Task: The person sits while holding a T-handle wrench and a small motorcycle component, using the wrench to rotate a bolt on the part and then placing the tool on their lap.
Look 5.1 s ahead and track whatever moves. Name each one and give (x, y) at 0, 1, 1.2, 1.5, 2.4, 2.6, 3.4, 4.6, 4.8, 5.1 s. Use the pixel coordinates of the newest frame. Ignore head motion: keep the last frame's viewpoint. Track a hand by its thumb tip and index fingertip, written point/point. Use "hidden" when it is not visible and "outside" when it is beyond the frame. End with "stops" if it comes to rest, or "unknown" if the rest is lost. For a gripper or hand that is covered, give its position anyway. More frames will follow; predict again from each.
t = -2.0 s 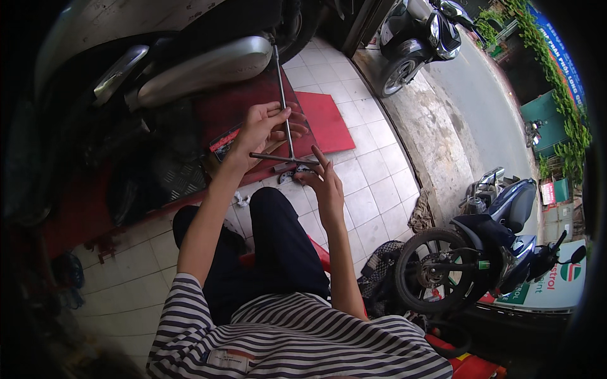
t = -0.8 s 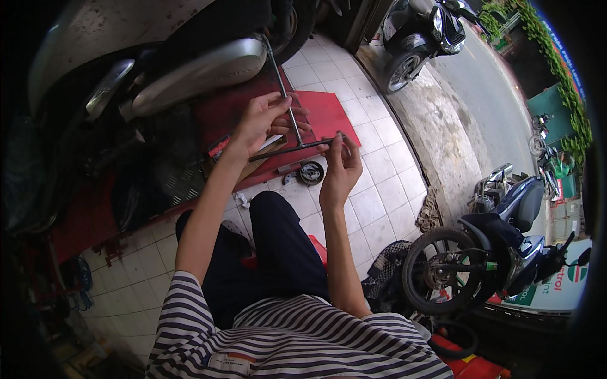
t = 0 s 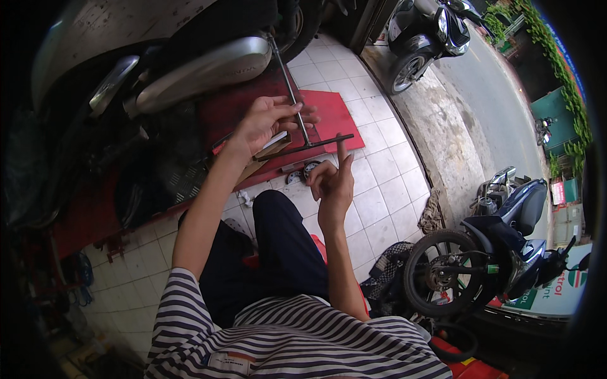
metal T-handle wrench: (292, 95) (292, 95) (292, 96) (279, 131) (209, 217) (211, 230) (216, 237) (184, 170) (186, 160) (183, 153)
small metal bolt: hidden hidden hidden hidden (281, 49) (276, 136) hidden hidden hidden hidden
left hand: (299, 106)/(304, 102) (299, 104)/(305, 99) (296, 108)/(301, 102) (284, 143)/(292, 136) (224, 238)/(228, 227) (224, 247)/(228, 236) (226, 250)/(229, 240) (193, 173)/(197, 161) (194, 162)/(197, 149) (190, 152)/(195, 143)
right hand: (353, 155)/(336, 137) (338, 151)/(308, 138) (302, 182)/(293, 178) (352, 126)/(341, 132) (284, 56)/(290, 59) (277, 134)/(280, 136) (263, 224)/(250, 226) (204, 224)/(200, 214) (201, 213)/(196, 204) (197, 198)/(190, 188)

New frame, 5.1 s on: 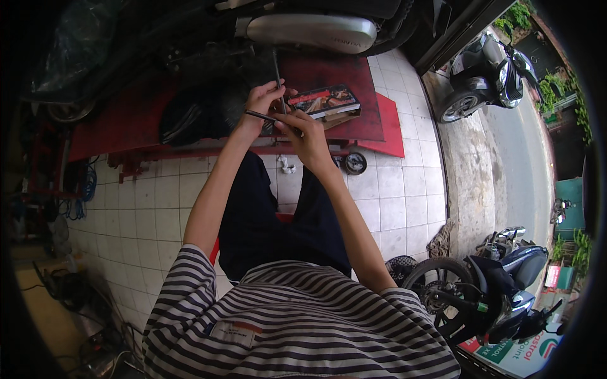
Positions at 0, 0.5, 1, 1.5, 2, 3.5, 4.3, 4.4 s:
left hand: (283, 87)/(286, 83) (285, 89)/(287, 84) (285, 90)/(288, 84) (287, 91)/(291, 86) (284, 94)/(292, 95) stops
right hand: (279, 126)/(276, 115) (281, 133)/(277, 120) (282, 132)/(277, 121) (286, 134)/(280, 123) (284, 133)/(279, 123) (281, 142)/(302, 121) (290, 146)/(291, 135) (297, 144)/(300, 132)

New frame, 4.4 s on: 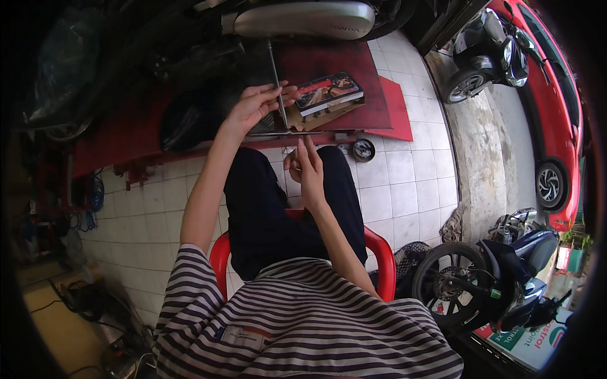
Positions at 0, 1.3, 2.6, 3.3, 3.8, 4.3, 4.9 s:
right hand: (300, 142)/(302, 127) (290, 128)/(287, 110) (275, 139)/(275, 133) (282, 142)/(281, 129) (324, 126)/(319, 109) (311, 132)/(308, 118) (287, 137)/(278, 125)

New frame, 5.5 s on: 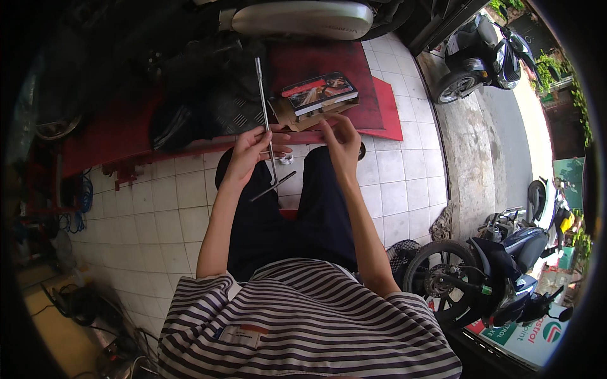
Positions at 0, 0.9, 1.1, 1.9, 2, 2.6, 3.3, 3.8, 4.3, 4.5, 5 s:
metal T-handle wrench: (266, 120) (233, 177) (235, 177) (261, 170) (269, 164) (311, 105) (311, 81) stops
small metal bolt: hidden (264, 42) (278, 82) hidden hidden hidden hidden hidden hidden hidden hidden
left hand: (270, 131)/(281, 128) (242, 188)/(249, 185) (244, 191)/(252, 187) (266, 177)/(273, 175) (275, 169)/(281, 168) (315, 120)/(319, 113) (315, 88)/(315, 84) (317, 85)/(320, 86) (318, 83)/(324, 84) (316, 83)/(322, 83) (311, 83)/(318, 83)
right hand: (322, 120)/(324, 115) (269, 45)/(270, 49) (284, 87)/(283, 91) (306, 216)/(297, 191) (303, 230)/(298, 197) (322, 148)/(313, 147) (318, 120)/(325, 112) (314, 124)/(333, 101) (301, 139)/(301, 123) (336, 127)/(339, 114) (334, 127)/(336, 112)

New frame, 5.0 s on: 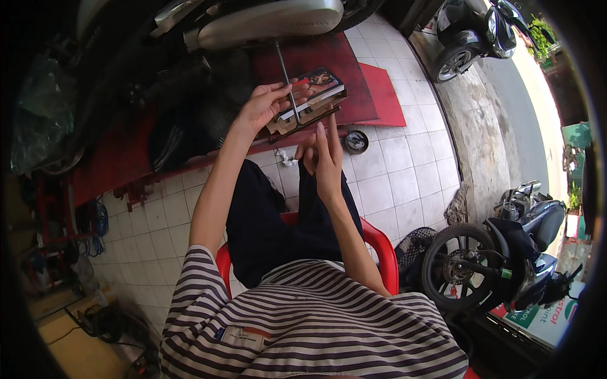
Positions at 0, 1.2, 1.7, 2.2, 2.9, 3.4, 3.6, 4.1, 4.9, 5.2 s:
metal T-handle wrench: (287, 83) (289, 83) (289, 84) (290, 84) (289, 85) (289, 85) (287, 87) (281, 93) (245, 179) (240, 180)
small metal bolt: hidden hidden hidden hidden hidden hidden hidden hidden (278, 43) (282, 64)
left hand: (289, 85)/(297, 83) (289, 83)/(297, 79) (289, 80)/(297, 77) (290, 81)/(297, 78) (289, 80)/(296, 78) (287, 78)/(295, 77) (285, 80)/(294, 78) (279, 90)/(287, 90) (243, 182)/(253, 182) (240, 183)/(250, 181)
right hand: (314, 128)/(317, 110) (315, 126)/(319, 107) (292, 140)/(305, 115) (278, 157)/(287, 130) (283, 157)/(293, 126) (294, 152)/(309, 129) (279, 163)/(282, 129) (331, 143)/(327, 137) (282, 39)/(277, 40) (287, 69)/(283, 74)

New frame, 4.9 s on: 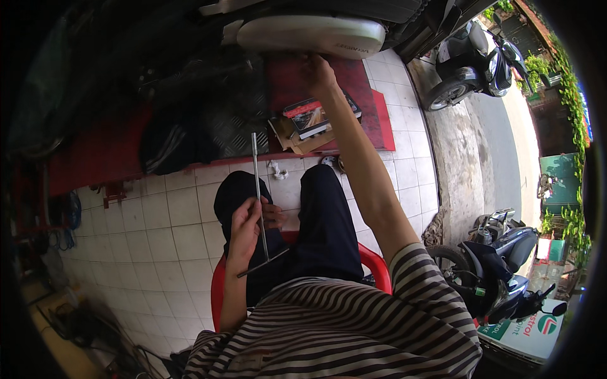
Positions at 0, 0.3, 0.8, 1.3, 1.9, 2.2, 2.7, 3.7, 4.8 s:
metal T-handle wrench: (259, 197) (253, 198) (268, 212) (263, 203) (285, 173) (279, 127) (259, 112) (257, 116) (240, 98)
small metal bolt: (305, 57) (308, 80) (317, 134) hidden hidden hidden hidden hidden hidden
left hand: (257, 201)/(267, 202) (254, 201)/(264, 200) (264, 209)/(273, 208) (262, 199)/(269, 203) (295, 194)/(294, 186) (266, 178)/(268, 177) (238, 186)/(241, 185) (236, 182)/(241, 181) (242, 107)/(248, 100)
right hand: (310, 54)/(304, 53) (312, 87)/(306, 90) (318, 134)/(315, 137) (316, 248)/(303, 221) (303, 216)/(293, 205) (291, 165)/(282, 159) (267, 138)/(259, 130) (257, 137)/(251, 130) (247, 150)/(251, 122)

